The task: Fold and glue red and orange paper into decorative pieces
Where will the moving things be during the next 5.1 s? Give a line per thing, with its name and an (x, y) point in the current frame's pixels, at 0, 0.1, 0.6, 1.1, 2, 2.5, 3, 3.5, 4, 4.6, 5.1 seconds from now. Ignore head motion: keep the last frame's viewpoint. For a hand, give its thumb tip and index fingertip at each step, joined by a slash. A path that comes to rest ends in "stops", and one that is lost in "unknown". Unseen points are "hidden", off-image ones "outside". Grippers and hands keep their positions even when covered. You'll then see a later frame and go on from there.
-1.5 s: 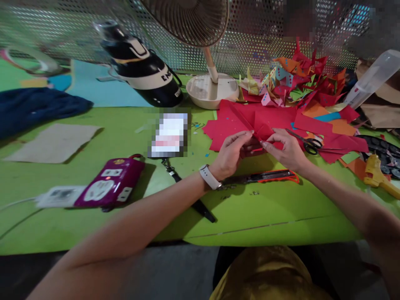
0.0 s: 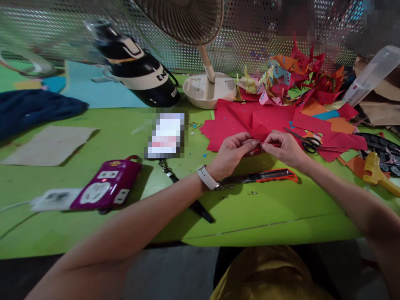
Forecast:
left hand: (263, 142)/(258, 143) (263, 142)/(258, 143) (262, 142)/(258, 144) (262, 142)/(259, 144) (262, 143)/(259, 145) (262, 144)/(259, 146) (263, 140)/(258, 147) (262, 139)/(256, 148) (257, 134)/(253, 142) (257, 134)/(255, 138) (255, 131)/(251, 138)
right hand: (261, 145)/(265, 150) (261, 146)/(264, 150) (261, 146)/(265, 150) (262, 146)/(267, 150) (263, 147)/(267, 151) (263, 147)/(267, 150) (263, 149)/(266, 151) (261, 143)/(269, 151) (258, 139)/(265, 145) (257, 140)/(257, 147) (260, 139)/(268, 149)

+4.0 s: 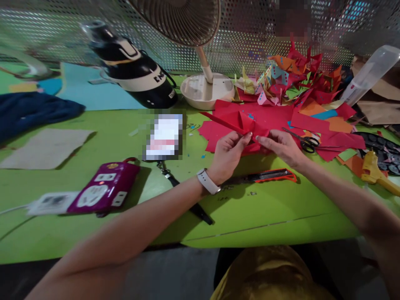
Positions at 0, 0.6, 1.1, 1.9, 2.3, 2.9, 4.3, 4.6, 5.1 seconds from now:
red folded paper crane: (251, 131) (252, 131) (251, 135) (261, 138) (266, 149) (254, 136) (246, 131) (245, 131) (249, 133)
left hand: (256, 135)/(251, 143) (255, 135)/(254, 138) (253, 131)/(249, 139) (257, 137)/(260, 133) (261, 148)/(263, 140) (261, 136)/(259, 140) (255, 131)/(254, 136) (254, 129)/(254, 133) (255, 133)/(255, 136)
right hand: (256, 139)/(263, 145) (255, 141)/(256, 147) (258, 139)/(267, 149) (259, 140)/(268, 155) (267, 145)/(273, 151) (252, 143)/(264, 149) (254, 149)/(256, 148) (253, 147)/(257, 148) (259, 139)/(263, 141)

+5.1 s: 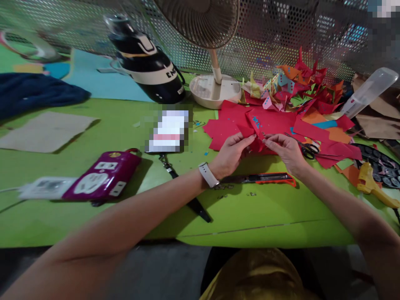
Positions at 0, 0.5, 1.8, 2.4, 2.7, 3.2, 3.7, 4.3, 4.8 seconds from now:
right hand: (263, 142)/(266, 145) (263, 140)/(269, 145) (265, 141)/(269, 145) (263, 141)/(268, 145) (261, 145)/(267, 148) (259, 146)/(264, 149) (261, 141)/(264, 148) (257, 149)/(260, 154) (254, 154)/(260, 159)

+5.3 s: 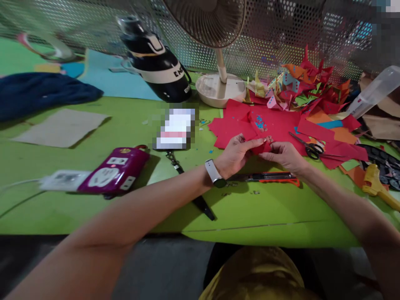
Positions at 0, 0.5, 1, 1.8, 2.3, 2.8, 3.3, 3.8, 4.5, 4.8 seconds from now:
red folded paper crane: (256, 136) (254, 135) (255, 135) (263, 134) (266, 133) stops
right hand: (258, 157)/(262, 157) (262, 147)/(266, 152) (264, 147)/(267, 152) (266, 144)/(269, 150) (269, 139)/(271, 146) (271, 137)/(273, 145) (269, 139)/(270, 146) (268, 140)/(271, 147) (268, 140)/(273, 148) (267, 140)/(274, 149)

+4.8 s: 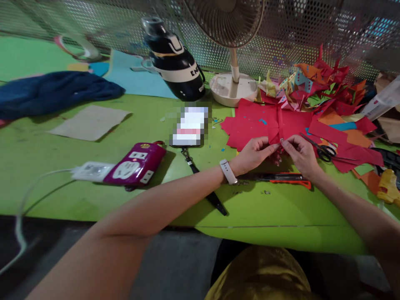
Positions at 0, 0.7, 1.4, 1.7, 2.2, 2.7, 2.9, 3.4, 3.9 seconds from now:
left hand: (284, 146)/(279, 151) (281, 145)/(275, 152) (282, 146)/(276, 153) (281, 145)/(277, 153) (283, 147)/(276, 152) (283, 147)/(278, 152) (283, 147)/(278, 152) (282, 145)/(276, 151) (288, 153)/(284, 156)
right hand: (280, 141)/(285, 149) (280, 141)/(285, 150) (280, 142)/(285, 151) (280, 142)/(284, 151) (279, 142)/(285, 150) (281, 141)/(285, 151) (281, 141)/(286, 150) (277, 140)/(286, 149) (283, 150)/(287, 155)

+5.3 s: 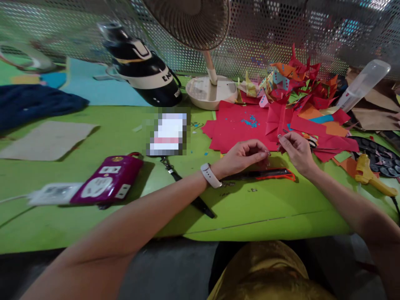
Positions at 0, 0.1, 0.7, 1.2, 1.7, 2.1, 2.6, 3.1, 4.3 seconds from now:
red folded paper crane: (278, 124) (278, 124) (273, 130) (269, 133) (269, 134) (269, 135) (270, 137) (270, 139) (277, 135)
right hand: (277, 136)/(281, 146) (277, 136)/(281, 146) (273, 142)/(276, 150) (269, 148)/(273, 155) (268, 149)/(272, 155) (268, 150)/(274, 157) (269, 146)/(276, 154) (270, 146)/(275, 154) (272, 144)/(275, 151)

